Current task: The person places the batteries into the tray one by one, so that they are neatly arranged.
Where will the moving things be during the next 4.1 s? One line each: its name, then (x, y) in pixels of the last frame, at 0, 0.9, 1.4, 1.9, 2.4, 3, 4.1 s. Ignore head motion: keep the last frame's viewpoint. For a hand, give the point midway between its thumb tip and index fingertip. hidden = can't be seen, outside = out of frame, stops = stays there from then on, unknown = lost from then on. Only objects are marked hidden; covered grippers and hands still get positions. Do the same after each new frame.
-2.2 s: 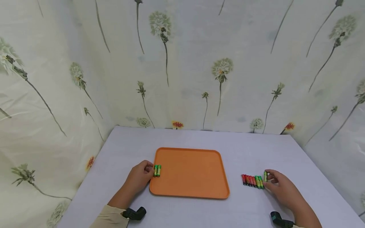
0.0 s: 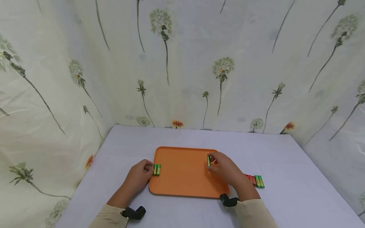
green and yellow battery: (209, 161) (185, 165) (176, 168) (169, 169) (163, 169) stops
right hand: (213, 160) (191, 165) (181, 170) (175, 169) (169, 169) stops

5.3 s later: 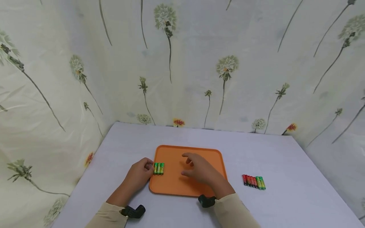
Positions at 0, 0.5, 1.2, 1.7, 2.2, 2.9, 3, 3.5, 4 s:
right hand: (189, 162) (203, 161) (225, 161) (244, 167) (259, 169) (264, 176) (264, 177) (262, 179) (262, 180)

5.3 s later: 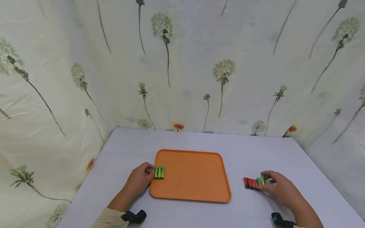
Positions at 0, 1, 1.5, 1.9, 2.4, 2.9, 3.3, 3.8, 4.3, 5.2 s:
green and yellow battery: (263, 179) (225, 166) (210, 164) (197, 164) (184, 164) (177, 166) (171, 168) (168, 170) (166, 171) (165, 172)
right hand: (262, 177) (228, 166) (213, 163) (201, 163) (188, 165) (182, 166) (176, 168) (173, 171) (172, 173) (170, 173)

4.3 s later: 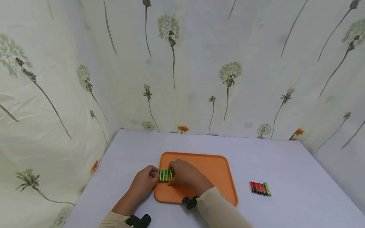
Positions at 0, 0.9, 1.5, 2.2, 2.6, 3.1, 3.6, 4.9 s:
right hand: (176, 176) (175, 176) (175, 176) (189, 173) (202, 173) (226, 170) (246, 171) (266, 186)

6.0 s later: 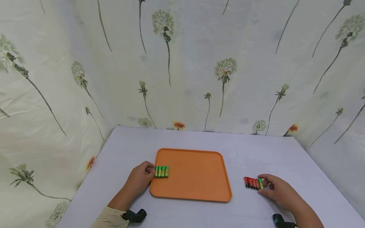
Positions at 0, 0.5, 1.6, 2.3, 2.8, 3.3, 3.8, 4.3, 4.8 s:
green and yellow battery: (261, 184) (260, 178) (231, 170) (210, 169) (199, 169) (190, 168) (181, 169) (174, 171) (171, 170)
right hand: (261, 182) (260, 177) (232, 168) (213, 168) (203, 167) (194, 167) (185, 169) (178, 170) (176, 170)

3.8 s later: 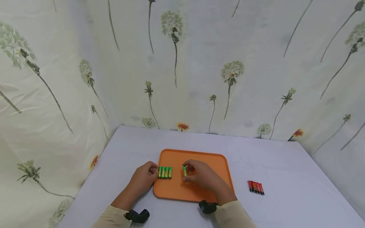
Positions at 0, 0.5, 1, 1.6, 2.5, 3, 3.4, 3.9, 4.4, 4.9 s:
green and yellow battery: (185, 171) (178, 172) (175, 171) stops
right hand: (189, 170) (182, 171) (179, 171) (178, 172) (178, 170) (186, 169) (200, 167) (226, 165) (250, 170) (262, 180)

